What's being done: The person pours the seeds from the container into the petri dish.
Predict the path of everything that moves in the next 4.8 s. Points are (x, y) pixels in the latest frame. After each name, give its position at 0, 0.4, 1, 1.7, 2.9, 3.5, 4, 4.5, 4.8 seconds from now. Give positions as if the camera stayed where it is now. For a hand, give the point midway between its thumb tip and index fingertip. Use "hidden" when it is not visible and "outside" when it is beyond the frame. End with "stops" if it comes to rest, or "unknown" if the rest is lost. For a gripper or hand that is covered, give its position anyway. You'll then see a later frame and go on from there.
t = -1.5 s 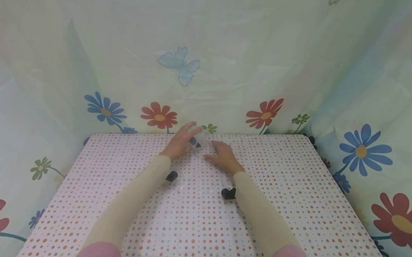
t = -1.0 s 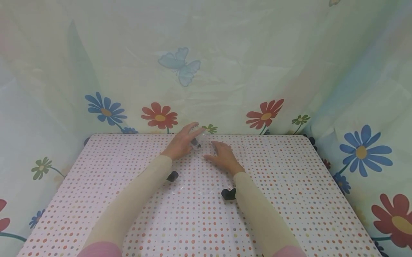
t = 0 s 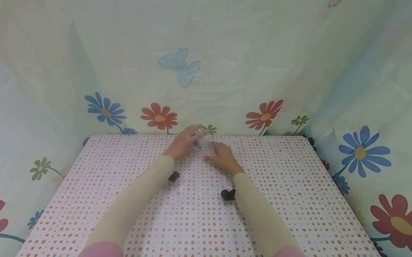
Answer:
clear plastic seed container: (202, 138) (204, 138) (204, 138) (204, 137) (203, 138) (205, 137) (207, 138) (210, 139) (212, 139)
left hand: (209, 138) (210, 138) (210, 138) (210, 138) (207, 137) (210, 137) (213, 137) (217, 138) (218, 138)

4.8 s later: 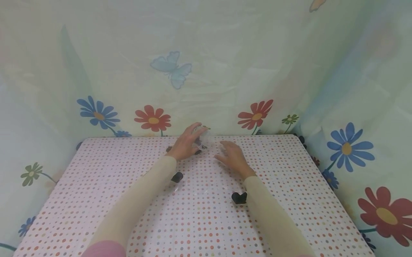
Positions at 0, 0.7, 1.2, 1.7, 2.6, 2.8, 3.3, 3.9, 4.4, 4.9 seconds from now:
clear plastic seed container: (205, 139) (207, 140) (209, 139) (209, 140) (210, 139) (210, 139) (211, 140) (216, 141) (218, 141) (221, 142)
left hand: (212, 138) (214, 138) (216, 138) (216, 138) (217, 137) (217, 137) (219, 138) (223, 139) (225, 139) (227, 140)
right hand: (227, 149) (234, 149) (238, 149) stops

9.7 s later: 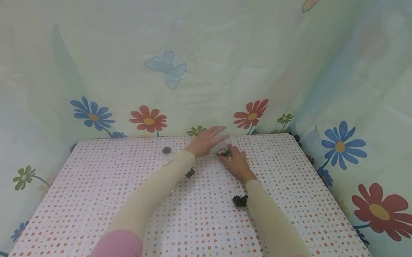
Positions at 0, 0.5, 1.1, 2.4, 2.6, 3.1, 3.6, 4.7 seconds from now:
clear plastic seed container: (221, 138) (220, 141) (218, 141) (212, 143) (210, 143) (206, 145) (199, 147) (169, 148)
left hand: (229, 139) (226, 138) (224, 138) (216, 139) (214, 140) (212, 142) (204, 145) (177, 148)
right hand: (234, 150) (234, 150) (234, 150) (234, 152) (234, 152) (230, 152) (220, 150) (203, 153)

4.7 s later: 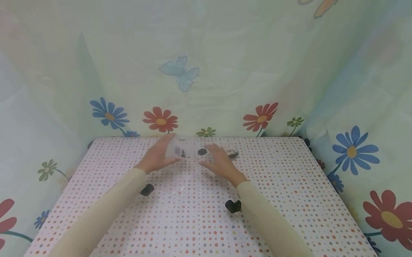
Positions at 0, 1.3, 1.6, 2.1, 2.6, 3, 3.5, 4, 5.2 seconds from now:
clear plastic seed container: (180, 148) (158, 155) (155, 157) (151, 158) (145, 158) stops
left hand: (187, 147) (168, 153) (163, 154) (158, 156) (149, 155) (145, 156) (148, 155) (152, 155) (164, 160)
right hand: (212, 154) (199, 160) (198, 161) (194, 163) (191, 166) (190, 167) (190, 168) (191, 166) (196, 157)

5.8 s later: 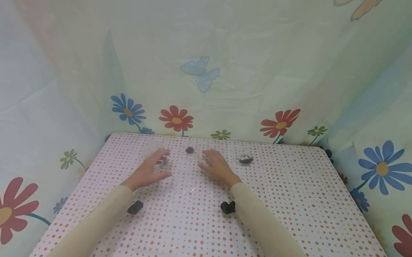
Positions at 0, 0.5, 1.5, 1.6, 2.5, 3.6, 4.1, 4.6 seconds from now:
clear petri dish lid: (185, 187) (185, 187) (185, 187) (185, 187) (185, 183) (183, 173) (184, 167) (187, 163)
left hand: (180, 162) (184, 168) (194, 181) (195, 182) (196, 181) (194, 171) (194, 166) (196, 161)

